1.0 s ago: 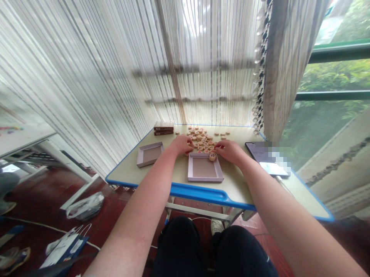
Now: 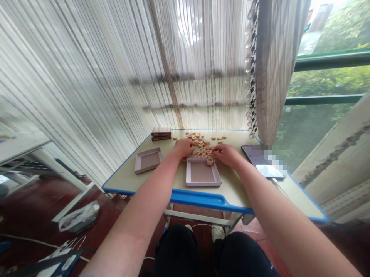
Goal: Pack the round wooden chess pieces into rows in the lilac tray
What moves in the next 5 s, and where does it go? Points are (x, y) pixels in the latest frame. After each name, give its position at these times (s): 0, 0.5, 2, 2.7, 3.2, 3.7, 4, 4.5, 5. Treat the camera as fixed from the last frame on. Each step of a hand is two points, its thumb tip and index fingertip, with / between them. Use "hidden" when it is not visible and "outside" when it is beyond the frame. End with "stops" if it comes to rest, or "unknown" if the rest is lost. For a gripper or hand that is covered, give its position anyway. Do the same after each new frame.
lilac tray: (202, 172) (202, 172) (202, 172) (202, 172) (202, 173) (197, 165) stops
round wooden chess piece: hidden hidden hidden hidden (215, 142) (210, 139) (204, 154) (204, 161) (203, 160)
left hand: (194, 148)/(195, 145) (193, 148)/(196, 144) (192, 143)/(193, 144) (191, 146)/(195, 145) (200, 161)/(202, 153) (195, 153)/(197, 152) (193, 153)/(194, 153) (199, 160)/(199, 155) (199, 157)/(199, 154)
right hand: (214, 152)/(212, 153) (227, 143)/(225, 137) (215, 142)/(214, 138) (210, 144)/(211, 144) (214, 145)/(216, 144) (210, 139)/(211, 137) (205, 160)/(202, 156) stops

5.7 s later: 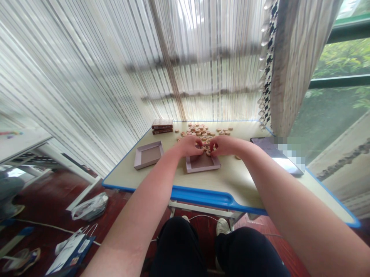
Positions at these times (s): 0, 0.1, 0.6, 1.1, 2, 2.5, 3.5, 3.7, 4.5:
round wooden chess piece: hidden hidden hidden (216, 142) (215, 145) (212, 146) (211, 147) (211, 147) (207, 146)
left hand: (202, 151)/(202, 147) (202, 151)/(202, 147) (202, 151)/(203, 147) (209, 149)/(209, 144) (205, 148)/(205, 146) (203, 148)/(205, 147) (204, 148)/(204, 147) (204, 148)/(204, 147) (193, 136)/(192, 136)
right hand: (213, 154)/(211, 152) (213, 155)/(211, 152) (212, 155)/(208, 151) (217, 144)/(216, 141) (213, 149)/(214, 146) (211, 149)/(209, 145) (210, 149)/(210, 145) (208, 148)/(210, 144) (210, 147)/(210, 142)

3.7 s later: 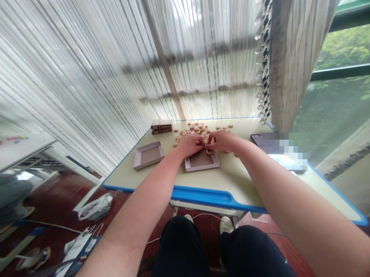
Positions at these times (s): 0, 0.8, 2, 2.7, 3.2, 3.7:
left hand: (203, 147)/(203, 146) (191, 135)/(191, 135) (199, 138)/(198, 142) (199, 148)/(197, 142) (197, 146)/(193, 134) (197, 146)/(194, 136)
right hand: (207, 147)/(209, 143) (209, 146)/(209, 141) (208, 138)/(205, 137) (215, 138)/(215, 134) stops

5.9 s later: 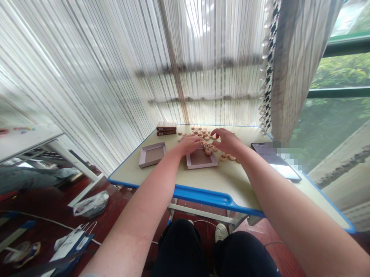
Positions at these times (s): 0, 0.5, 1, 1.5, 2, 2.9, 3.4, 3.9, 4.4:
round wooden chess piece: hidden hidden hidden hidden (196, 138) (201, 142) (203, 156) (204, 157) (207, 156)
right hand: (214, 143)/(211, 137) (213, 138)/(211, 132) (215, 135)/(213, 132) (215, 133)/(213, 131) (227, 122)/(222, 123) (212, 169)/(207, 137) (209, 145)/(210, 136) (224, 130)/(219, 131) (237, 152)/(230, 150)

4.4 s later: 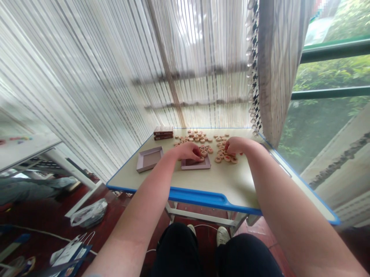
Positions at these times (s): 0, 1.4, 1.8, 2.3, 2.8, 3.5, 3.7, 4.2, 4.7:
left hand: (202, 162)/(200, 158) (202, 163)/(198, 159) (203, 163)/(198, 160) (202, 161)/(200, 161) (205, 162)/(201, 161) (206, 162)/(199, 161) (206, 163)/(199, 161) (193, 143)/(194, 141) (188, 142)/(189, 145)
right hand: (230, 153)/(225, 152) (228, 147)/(225, 143) (223, 147)/(220, 142) (223, 144)/(222, 142) (225, 143)/(224, 142) (224, 141)/(223, 141) (224, 144)/(225, 143) (225, 144)/(226, 140) (218, 154)/(221, 154)

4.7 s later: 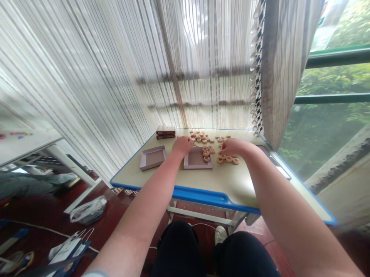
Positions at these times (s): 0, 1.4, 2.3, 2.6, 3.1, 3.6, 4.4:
round wooden chess piece: hidden (219, 157) (206, 158) stops
left hand: (191, 141)/(191, 144) (206, 156)/(208, 149) (195, 143)/(198, 138) (190, 140)/(194, 137) (177, 141)/(179, 138) (182, 151)/(182, 149) (181, 152)/(182, 149)
right hand: (220, 154)/(223, 154) (219, 164)/(219, 162) (208, 160)/(206, 157) (208, 160)/(205, 158) (210, 155)/(206, 153) (211, 151)/(208, 150) (208, 153)/(206, 150)

